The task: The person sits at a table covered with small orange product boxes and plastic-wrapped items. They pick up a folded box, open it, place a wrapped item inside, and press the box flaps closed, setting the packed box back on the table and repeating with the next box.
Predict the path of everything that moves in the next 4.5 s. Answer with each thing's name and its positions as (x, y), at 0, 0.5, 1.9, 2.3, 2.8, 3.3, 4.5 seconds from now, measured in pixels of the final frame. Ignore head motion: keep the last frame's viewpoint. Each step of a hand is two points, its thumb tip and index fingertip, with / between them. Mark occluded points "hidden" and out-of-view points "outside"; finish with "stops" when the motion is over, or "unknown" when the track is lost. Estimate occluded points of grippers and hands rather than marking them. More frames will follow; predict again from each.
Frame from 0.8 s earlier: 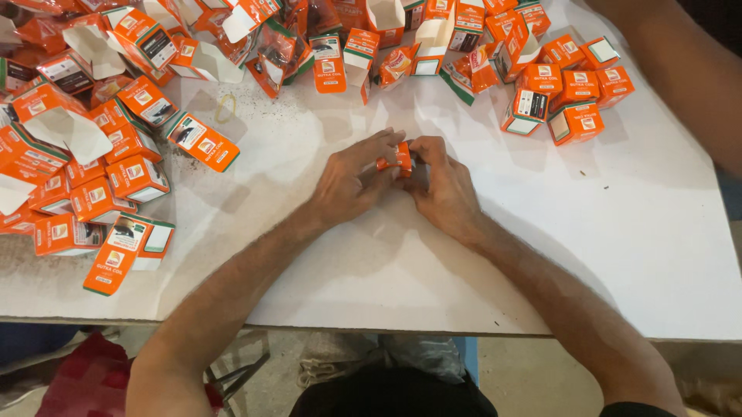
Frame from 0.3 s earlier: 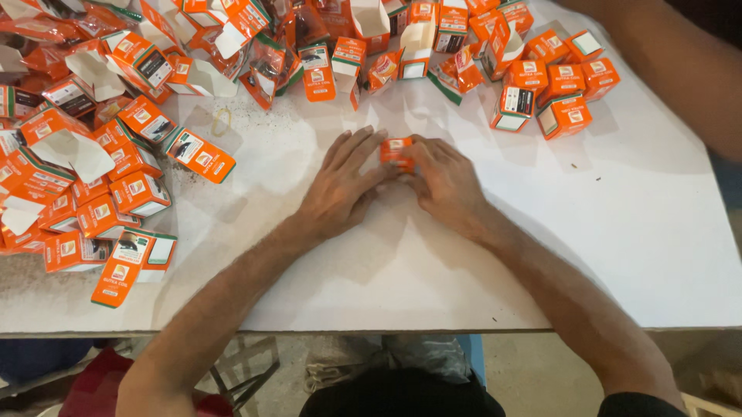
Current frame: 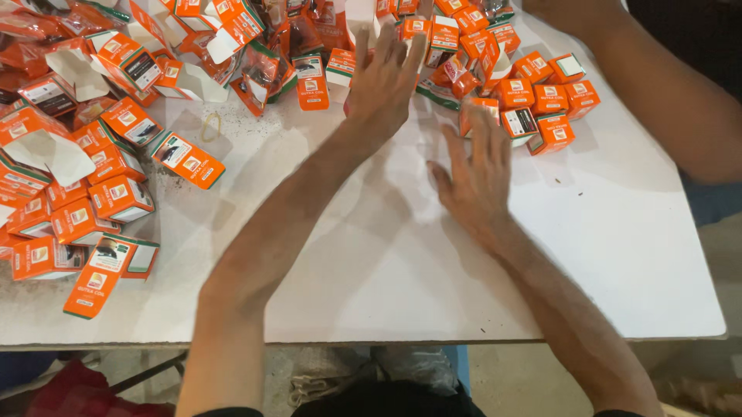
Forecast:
small orange product box: (414, 37) (454, 119) (396, 166) (398, 179) (386, 182) (379, 181) (386, 188)
orange plastic-wrapped item: (450, 80) (450, 80) (355, 171) (393, 173) hidden hidden hidden
left hand: (411, 78)/(419, 45) (445, 139)/(440, 107) (372, 179)/(346, 159) (396, 195)/(389, 158) (379, 172)/(381, 169) (370, 168)/(375, 169) (373, 195)/(380, 184)
right hand: (433, 167)/(452, 123) (432, 161)/(463, 109) (393, 196)/(403, 165) (387, 201)/(394, 170) (383, 206)/(397, 159) (384, 205)/(384, 173) (388, 203)/(391, 169)

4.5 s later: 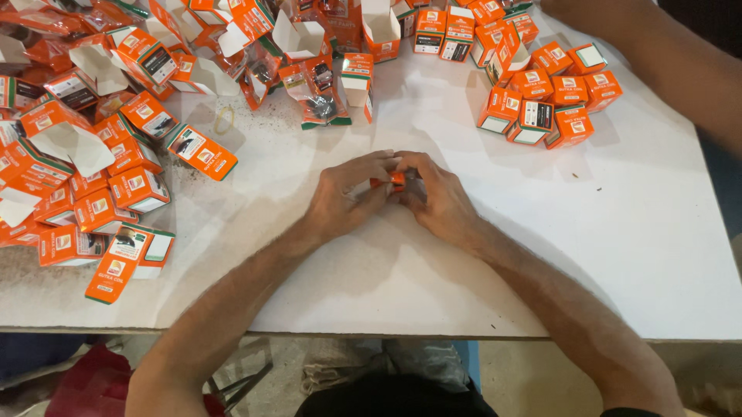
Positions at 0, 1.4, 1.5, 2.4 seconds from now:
small orange product box: (394, 182) (477, 67) stops
small orange product box: (357, 80) (414, 156) (413, 158) (405, 154)
orange plastic-wrapped item: (314, 91) (331, 135) (345, 152) (411, 163)
left hand: (382, 189)/(389, 178) (342, 168)/(341, 139) (347, 169)/(346, 145) (415, 171)/(408, 165)
right hand: (397, 197)/(400, 163) (409, 185)/(427, 133) (406, 187)/(420, 139) (402, 195)/(409, 151)

